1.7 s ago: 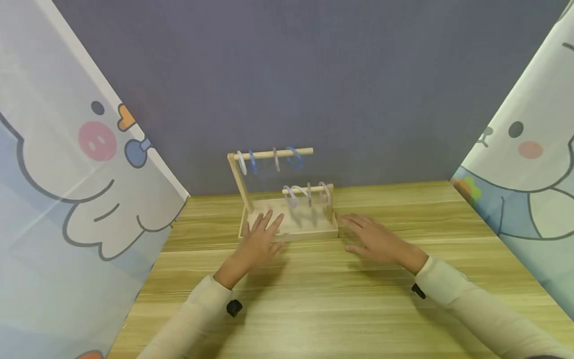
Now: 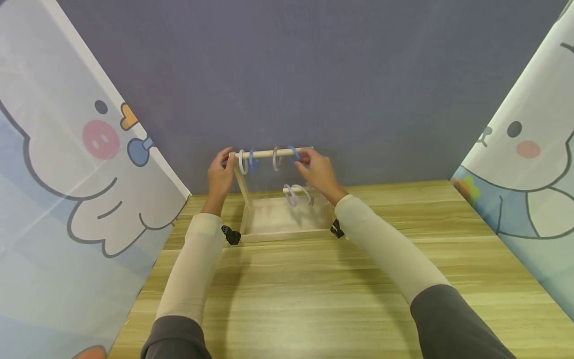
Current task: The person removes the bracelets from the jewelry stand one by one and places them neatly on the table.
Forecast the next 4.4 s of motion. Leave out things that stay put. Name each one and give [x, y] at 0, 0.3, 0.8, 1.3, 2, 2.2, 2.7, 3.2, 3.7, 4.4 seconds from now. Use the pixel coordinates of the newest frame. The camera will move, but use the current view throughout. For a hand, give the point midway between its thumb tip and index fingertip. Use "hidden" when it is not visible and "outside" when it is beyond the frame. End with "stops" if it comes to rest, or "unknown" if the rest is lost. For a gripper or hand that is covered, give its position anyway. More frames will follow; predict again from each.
blue bracelet: [295, 155] [293, 153] [292, 153] [292, 152] [305, 151] [310, 151] [316, 153] [317, 163] [313, 180] [303, 209]
right hand: [296, 157] [292, 155] [290, 159] [289, 158] [304, 156] [309, 157] [316, 159] [318, 172] [316, 191] [307, 222]

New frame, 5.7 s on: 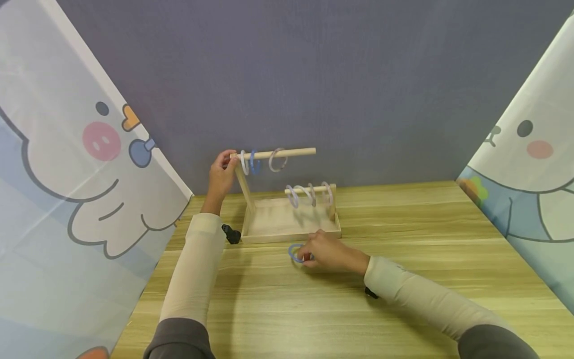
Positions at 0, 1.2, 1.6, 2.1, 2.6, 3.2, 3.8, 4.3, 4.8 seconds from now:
right hand: [301, 270] [302, 279] [303, 280] [301, 281] [301, 281] [297, 269] [288, 240] [280, 203] [277, 182]

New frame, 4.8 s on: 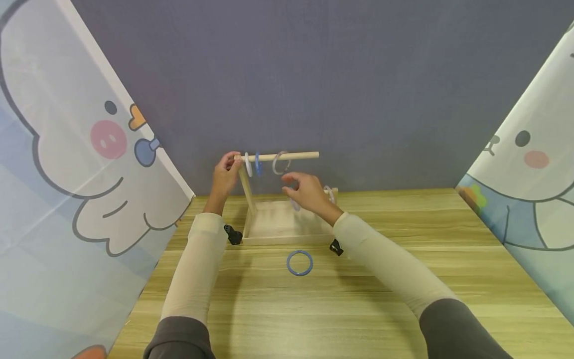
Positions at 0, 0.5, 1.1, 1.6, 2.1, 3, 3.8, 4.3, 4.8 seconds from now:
translucent gray bracelet: [282, 163] [282, 163] [282, 163] [280, 163] [279, 161] [280, 158] [283, 157] [292, 157] [300, 156]
right hand: [280, 184] [276, 173] [270, 170] [271, 172] [273, 170] [276, 166] [280, 164] [289, 164] [297, 164]

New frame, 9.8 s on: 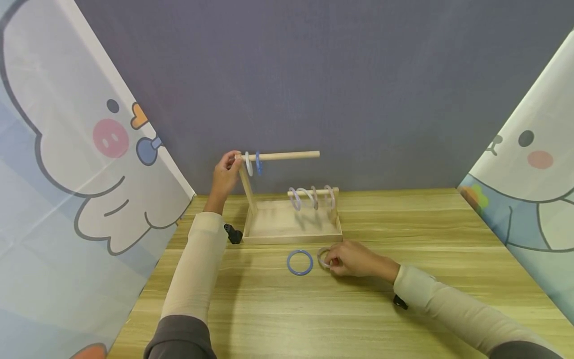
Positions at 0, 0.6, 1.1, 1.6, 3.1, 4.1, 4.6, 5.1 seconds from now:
right hand: [331, 275] [334, 281] [334, 283] [333, 281] [311, 228] [281, 194] [270, 179] [258, 172]

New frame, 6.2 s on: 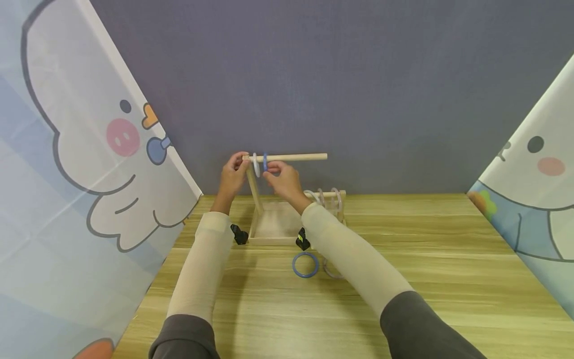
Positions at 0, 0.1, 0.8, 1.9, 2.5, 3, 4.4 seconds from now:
blue bracelet: [265, 163] [265, 163] [266, 162] [267, 159] [276, 159] [283, 158] [305, 158]
right hand: [262, 169] [262, 169] [262, 167] [263, 164] [272, 164] [280, 164] [303, 164]

